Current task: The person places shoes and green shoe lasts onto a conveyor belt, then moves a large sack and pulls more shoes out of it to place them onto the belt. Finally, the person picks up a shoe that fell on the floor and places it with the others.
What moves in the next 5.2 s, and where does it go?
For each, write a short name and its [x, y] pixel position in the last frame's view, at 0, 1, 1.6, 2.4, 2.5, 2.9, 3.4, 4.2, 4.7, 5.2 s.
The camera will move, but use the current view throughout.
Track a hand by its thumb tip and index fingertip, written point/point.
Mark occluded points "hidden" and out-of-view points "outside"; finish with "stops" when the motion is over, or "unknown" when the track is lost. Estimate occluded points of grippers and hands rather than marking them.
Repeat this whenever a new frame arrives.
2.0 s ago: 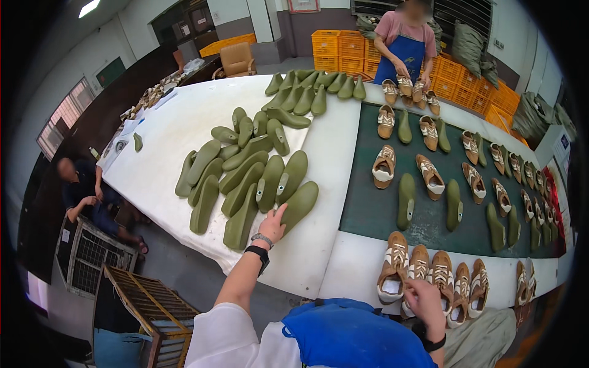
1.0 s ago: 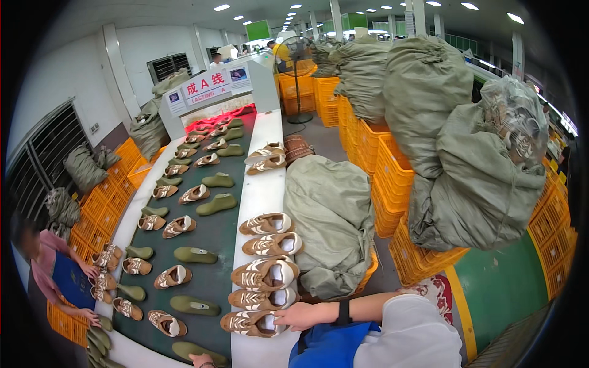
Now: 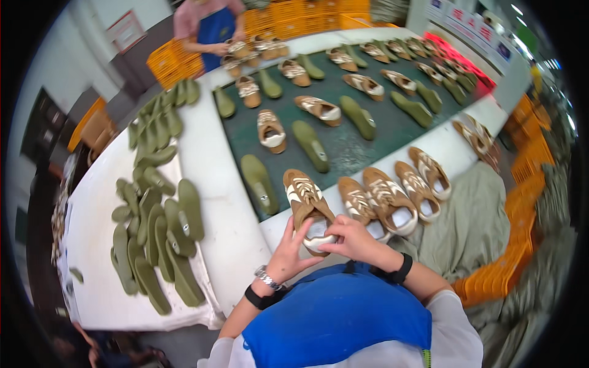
brown and white sneaker: [308, 209] [232, 239] [232, 239] [231, 160] [233, 150] [233, 147] [235, 147] stops
green shoe last: [190, 209] [190, 209] [198, 216] [208, 228] [208, 228] [208, 228] hidden hidden hidden hidden
left hand: [316, 256]/[308, 221] [203, 241]/[186, 236] [204, 243]/[194, 242] [244, 186]/[234, 181] [245, 172]/[236, 166] [248, 165]/[239, 161] [247, 168]/[234, 156] [341, 298]/[345, 286] [391, 282]/[401, 269] [400, 277]/[418, 264]
right hand: [323, 249]/[326, 238] [317, 250]/[311, 244] [311, 257]/[306, 250] [325, 252]/[321, 245] [329, 253]/[325, 246] [328, 249]/[325, 242] [330, 251]/[327, 243] [467, 250]/[485, 245] [447, 248]/[449, 247] [440, 261]/[447, 256]

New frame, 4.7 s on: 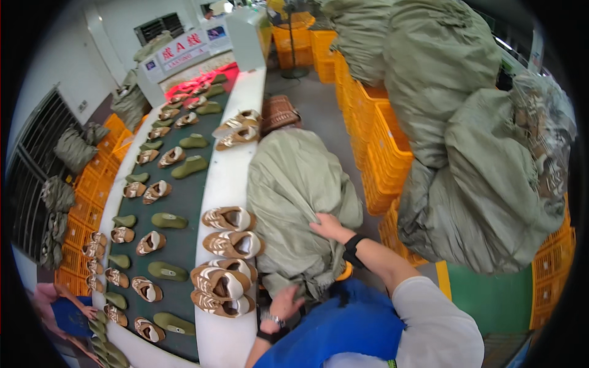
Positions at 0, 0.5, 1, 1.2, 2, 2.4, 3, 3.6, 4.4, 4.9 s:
closed grey-green woven sack: [299, 210] [306, 201] [301, 202] [301, 197] [289, 186] [292, 144] hidden hidden hidden hidden
large open woven sack of shoes: [361, 39] [361, 39] [361, 39] [361, 39] [361, 39] [361, 39] [352, 13] [352, 16] [345, 7] [353, 11]
left hand: [303, 301]/[297, 286] [314, 282]/[312, 259] [327, 278]/[313, 265] [325, 276]/[313, 264] [331, 230]/[322, 229] [314, 165]/[302, 168] [315, 29]/[316, 19] [331, 26]/[337, 20] [337, 20]/[341, 12] [339, 16]/[348, 4]
right hand: [312, 225]/[316, 219] [329, 230]/[332, 216] [324, 235]/[324, 231] [351, 208]/[343, 208] [333, 179]/[337, 183] [322, 66]/[319, 65] [350, 1]/outside [348, 2]/outside outside [348, 13]/[352, 5]

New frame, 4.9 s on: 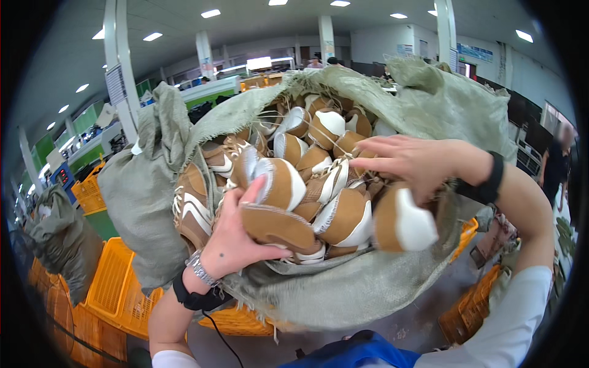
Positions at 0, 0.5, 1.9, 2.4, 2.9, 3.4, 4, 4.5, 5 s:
bunch of brown and white sneakers: [322, 207] [337, 205] [338, 195] [340, 183] [333, 201] [384, 111] [537, 91] hidden [563, 244]
left hand: [280, 255]/[255, 177] [263, 253]/[243, 177] [286, 233]/[255, 177] [273, 231]/[260, 159] [298, 241]/[296, 179] [372, 109]/[399, 42] unknown
right hand: [409, 201]/[353, 162] [438, 188]/[398, 158] [406, 172]/[374, 138] [380, 146]/[368, 139] [343, 144]/[322, 167] [434, 69]/[414, 49] [560, 129]/[554, 108] unknown

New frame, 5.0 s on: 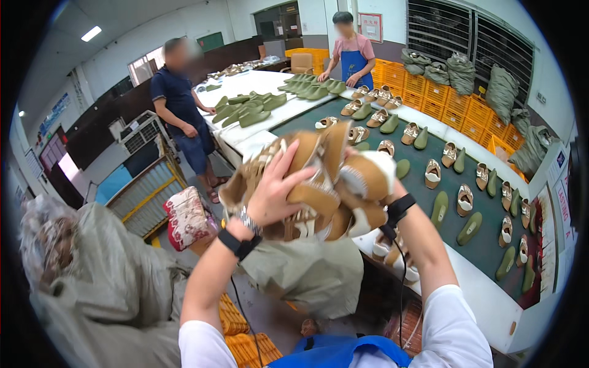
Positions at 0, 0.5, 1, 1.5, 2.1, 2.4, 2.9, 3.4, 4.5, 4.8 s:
bunch of brown and white sneakers: [318, 184] [320, 200] [305, 203] [284, 203] stops
brown sneaker with white sole: outside outside outside outside outside outside outside outside [446, 339] [347, 285]
left hand: [305, 205]/[318, 172] [286, 207]/[277, 182] [269, 194]/[265, 187] [264, 209]/[263, 205] [348, 294]/[352, 291] [357, 318]/[359, 315] [432, 357]/[431, 353] outside [430, 362]/[423, 344] [307, 329]/[303, 313]
right hand: [356, 158]/[341, 156] [340, 191]/[337, 188] [362, 187]/[375, 191] [355, 212]/[362, 207] outside outside outside outside outside [353, 324]/[356, 312]

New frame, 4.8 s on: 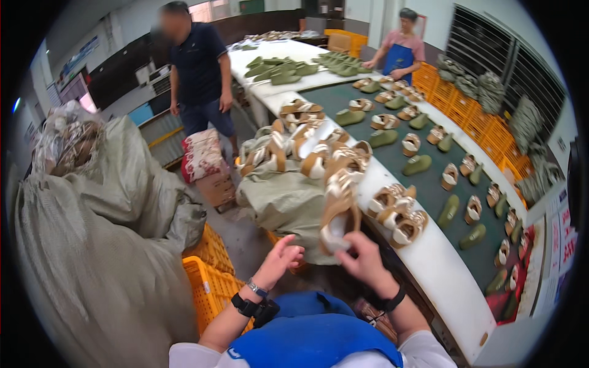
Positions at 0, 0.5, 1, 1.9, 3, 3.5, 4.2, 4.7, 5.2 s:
brown sneaker with white sole: [341, 207] [337, 143] [328, 127] hidden hidden hidden hidden hidden hidden
brown and white sneaker: hidden [253, 159] [257, 150] [250, 85] [280, 90] [285, 65] [289, 81] [296, 62] [295, 58]
brown and white sneaker: hidden [281, 149] [281, 149] [302, 132] [283, 81] stops
brown and white sneaker: hidden hidden [289, 131] [289, 131] [291, 157] [286, 109] [288, 90] stops
brown and white sneaker: hidden hidden hidden hidden [305, 115] [305, 115] [305, 115] [307, 114] [302, 80]
left hand: [296, 251]/[295, 239] [243, 194]/[240, 190] [250, 166]/[249, 168] [243, 100]/[248, 99] [270, 104]/[272, 101] [283, 64]/[286, 61] [283, 95]/[288, 96] [293, 69]/[299, 66] [292, 72]/[297, 67]
right hand: [338, 253]/[344, 241] [335, 148]/[341, 141] [276, 162]/[280, 147] [296, 154]/[307, 151] [286, 158]/[289, 162] [292, 113]/[299, 113] [307, 107]/[310, 105] [302, 121]/[309, 127] [297, 85]/[311, 91]

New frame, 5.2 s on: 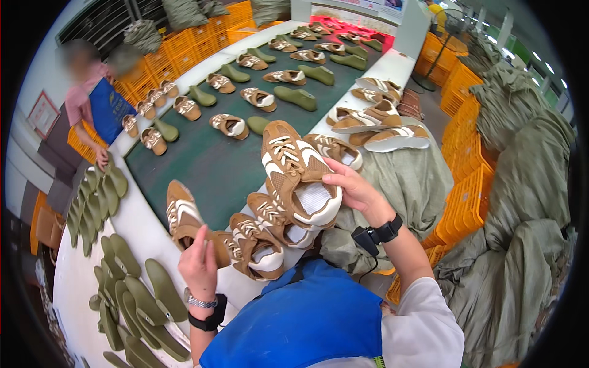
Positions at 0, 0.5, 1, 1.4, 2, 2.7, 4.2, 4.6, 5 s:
brown and white sneaker: [189, 224] [235, 225] [217, 271] [211, 262] [181, 244] [96, 243] [111, 200] stops
brown and white sneaker: [297, 175] [187, 163] [162, 204] [158, 199] [165, 188] [109, 207] [125, 191] stops
brown and white sneaker: [397, 139] [397, 139] [397, 139] [373, 159] [377, 160] [132, 223] [138, 200] stops
brown and white sneaker: hidden hidden hidden [352, 122] [352, 122] [352, 122] [341, 130] [313, 143] [294, 174]
left hand: [213, 243]/[205, 226] [170, 215]/[187, 207] [147, 262]/[139, 251] [134, 257]/[146, 242] [159, 248]/[162, 247] [116, 231]/[110, 235] [293, 211]/[296, 192] [309, 133]/[285, 139] [280, 164]/[274, 163]
right hand: [323, 179]/[312, 161] [340, 134]/[341, 116] [409, 140]/[408, 141] [377, 190]/[384, 172] [424, 176]/[404, 158] [142, 228]/[138, 214] [364, 136]/[365, 135] [348, 167]/[353, 141] [354, 166]/[345, 145]

